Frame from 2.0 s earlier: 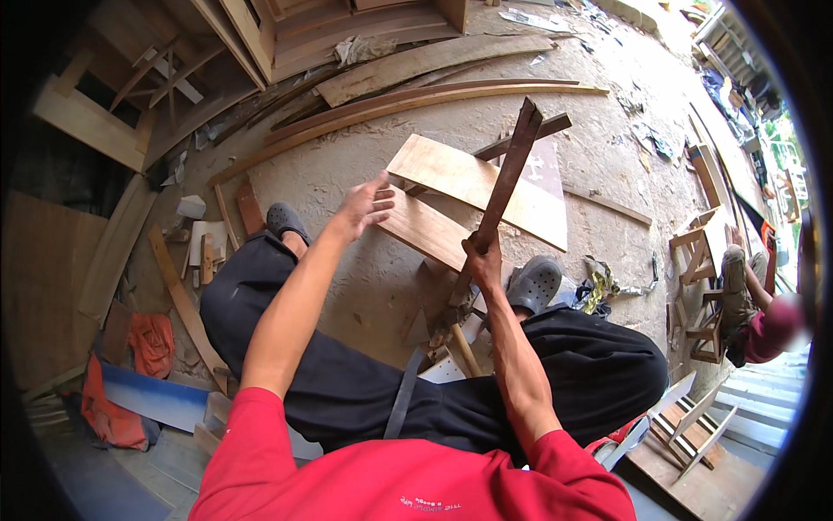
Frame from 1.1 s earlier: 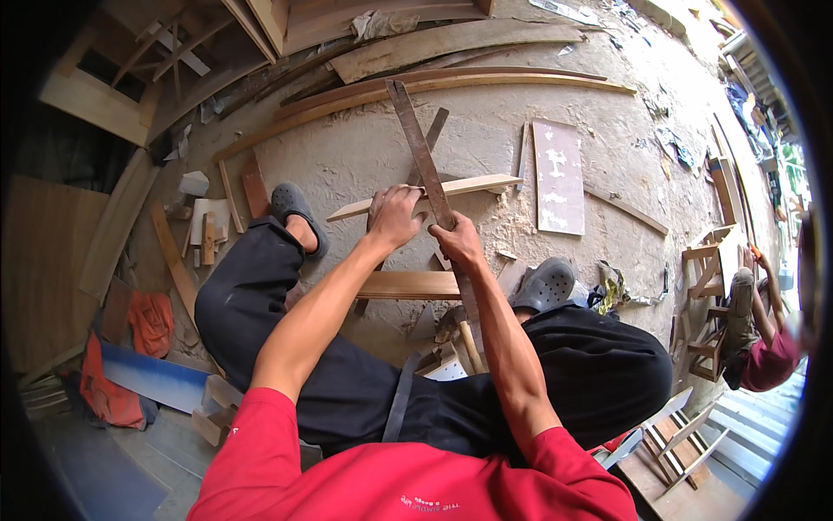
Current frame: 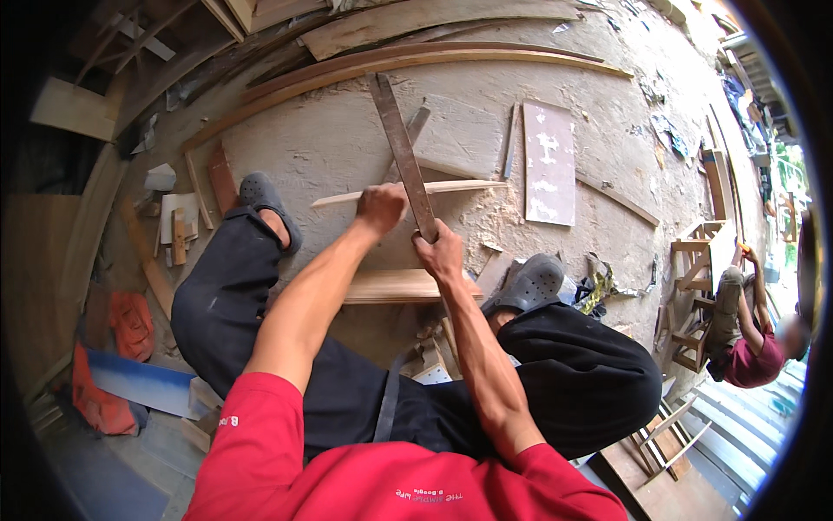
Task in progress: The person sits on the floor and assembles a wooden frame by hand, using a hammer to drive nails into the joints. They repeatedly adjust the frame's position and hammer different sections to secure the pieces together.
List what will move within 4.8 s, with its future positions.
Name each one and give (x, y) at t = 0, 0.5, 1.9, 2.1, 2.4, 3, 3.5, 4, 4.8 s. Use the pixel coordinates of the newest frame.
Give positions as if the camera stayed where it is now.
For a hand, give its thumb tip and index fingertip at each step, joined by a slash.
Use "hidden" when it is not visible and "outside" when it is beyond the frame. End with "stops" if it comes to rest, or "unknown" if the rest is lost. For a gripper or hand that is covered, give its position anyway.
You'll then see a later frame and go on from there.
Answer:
wooden frame with two shelves and dark legs: (416, 215) (417, 217) (427, 223) (426, 222) (426, 219) (428, 229) (421, 224) (412, 215) (421, 213)
left hand: (409, 197)/(404, 197) (410, 200)/(404, 197) (408, 205)/(408, 198) (410, 205)/(410, 197) (412, 207)/(410, 200) (395, 183)/(392, 184) (407, 203)/(415, 205) (415, 211)/(364, 205) (433, 223)/(370, 203)
right hand: (418, 234)/(428, 234) (417, 232)/(426, 232) (450, 204)/(453, 201) (440, 197)/(440, 193) (432, 195)/(433, 196) (437, 180)/(432, 193) (439, 198)/(425, 194) (443, 211)/(429, 195) (445, 225)/(434, 195)

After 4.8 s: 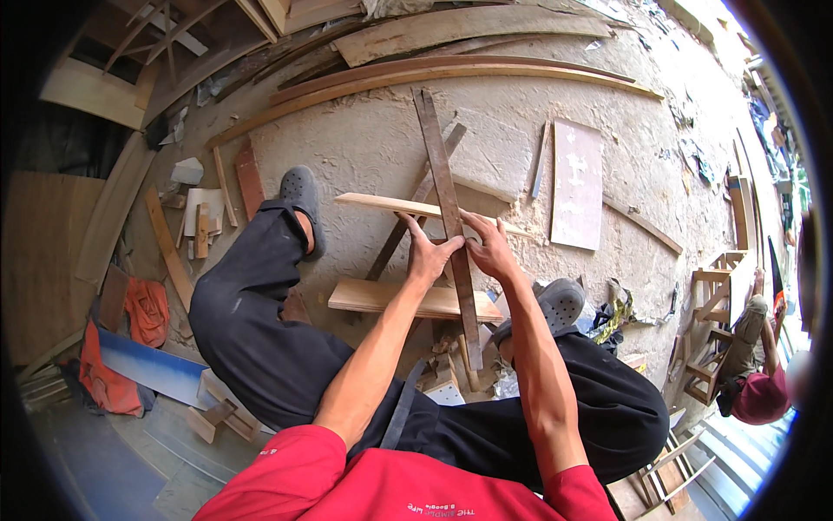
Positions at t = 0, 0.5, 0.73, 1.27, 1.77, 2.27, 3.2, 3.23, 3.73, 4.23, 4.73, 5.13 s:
right hand: (469, 241)/(460, 211) (465, 241)/(457, 214) (463, 241)/(456, 214) (460, 240)/(454, 213) (464, 237)/(454, 210) (477, 228)/(484, 216) (476, 226)/(484, 226) (476, 227)/(484, 227) (476, 227)/(484, 227) (475, 228)/(485, 229) (475, 227)/(484, 223) (483, 231)/(505, 205)

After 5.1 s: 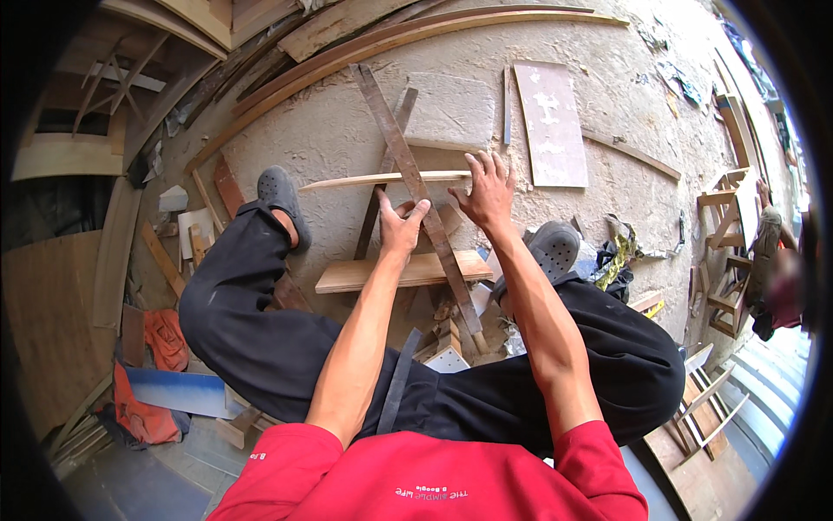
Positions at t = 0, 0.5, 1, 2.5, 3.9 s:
claw hammer with wooden handle: (471, 328) (471, 328) (471, 328) (471, 328) (538, 277)
left hand: (428, 204)/(380, 193) (429, 203)/(380, 188) (378, 160)/(351, 159) (415, 122)/(405, 143) (423, 119)/(404, 133)
right hand: (456, 188)/(473, 157) (465, 189)/(484, 175) (464, 187)/(485, 169) (497, 308)/(498, 311) (562, 298)/(572, 292)

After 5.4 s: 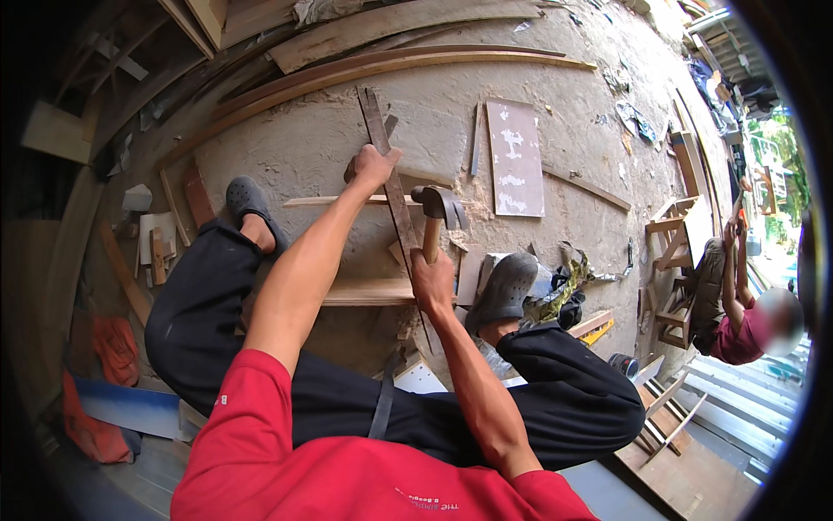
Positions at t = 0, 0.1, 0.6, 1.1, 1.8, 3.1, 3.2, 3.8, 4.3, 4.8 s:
wooden frame with two shelves and dark legs: (398, 216) (398, 217) (395, 220) (390, 217) (390, 217) (329, 230) (332, 238) (334, 232) (365, 225) (376, 225)
claw hammer with wooden handle: (435, 228) (434, 230) (423, 226) (420, 231) (410, 236) (462, 266) (460, 267) (468, 261) (494, 246) (480, 242)
left hand: (401, 152)/(380, 163) (399, 152)/(379, 163) (396, 151)/(372, 166) (332, 147)/(333, 166) (345, 193)/(347, 212) (256, 228)/(286, 232) (241, 233)/(273, 234) (295, 208)/(318, 213) (336, 183)/(359, 186) (382, 205)/(376, 218)
right hand: (415, 249)/(418, 261) (415, 249)/(416, 262) (411, 253)/(414, 263) (411, 250)/(410, 256) (405, 254)/(407, 258) (447, 276)/(449, 288) (445, 278)/(448, 288) (454, 264)/(455, 277) (481, 250)/(482, 266) (468, 251)/(470, 266)

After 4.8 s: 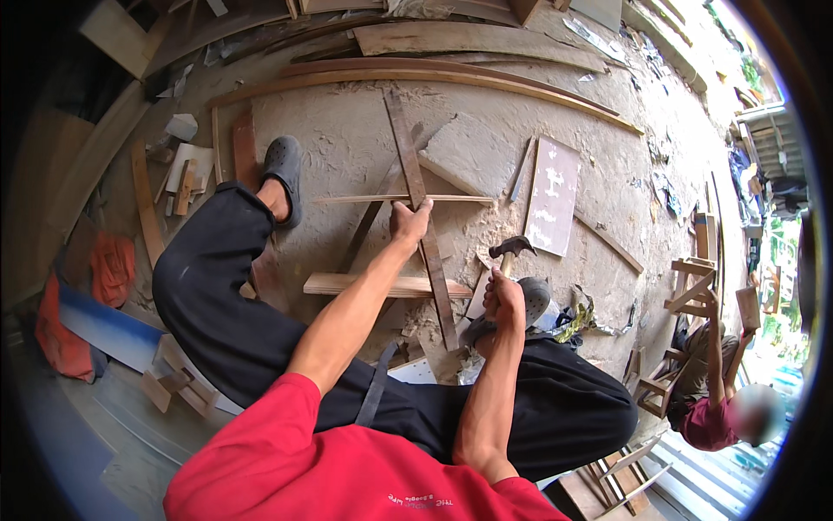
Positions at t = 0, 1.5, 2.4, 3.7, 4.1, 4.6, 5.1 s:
wooden frame with two shelves and dark legs: (416, 219) (405, 224) (404, 225) (406, 229) (408, 233) (408, 234) (411, 245)
claw hammer with wooden handle: (508, 260) (427, 219) (419, 204) (419, 213) (431, 215) (423, 213) (463, 237)
left hand: (426, 202)/(416, 213) (343, 210)/(349, 207) (346, 208)/(352, 205) (350, 210)/(355, 204) (349, 208)/(353, 203) (352, 206)/(358, 200) (357, 209)/(361, 195)
right hand: (494, 266)/(492, 280) (419, 242)/(431, 258) (412, 232)/(421, 242) (418, 248)/(423, 250) (422, 245)/(426, 246) (424, 252)/(429, 250) (451, 263)/(455, 264)

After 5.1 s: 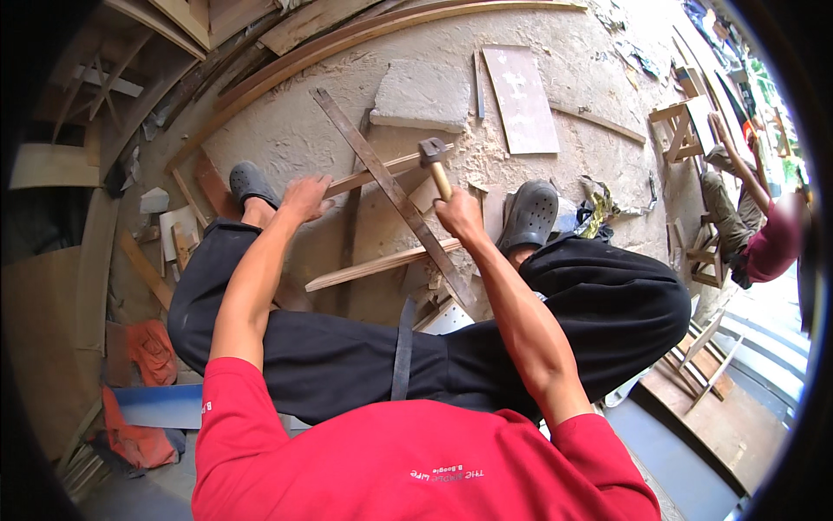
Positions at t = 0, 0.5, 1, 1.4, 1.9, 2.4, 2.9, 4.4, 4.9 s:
wooden frame with two shelves and dark legs: (396, 202) (381, 203) (371, 195) (356, 198) (352, 158) (337, 159) (350, 148) (319, 159) (334, 149)
claw hammer with wooden handle: (439, 172) (471, 205) (475, 215) (484, 214) (490, 236) (490, 236) (490, 236) (481, 225) (488, 231)
left hand: (332, 192)/(331, 178) (357, 154)/(357, 175) (347, 162)/(363, 170) (311, 175)/(337, 174) (275, 183)/(303, 166) (289, 199)/(303, 178) (290, 165)/(310, 154) (274, 159)/(257, 160) (299, 156)/(305, 153)
right hand: (441, 202)/(448, 201) (462, 230)/(464, 237) (459, 227)/(467, 245) (479, 229)/(481, 237) (531, 87)/(484, 97) (421, 166)/(432, 143) (416, 143)/(431, 136) (461, 224)/(467, 239) (469, 231)/(476, 229)

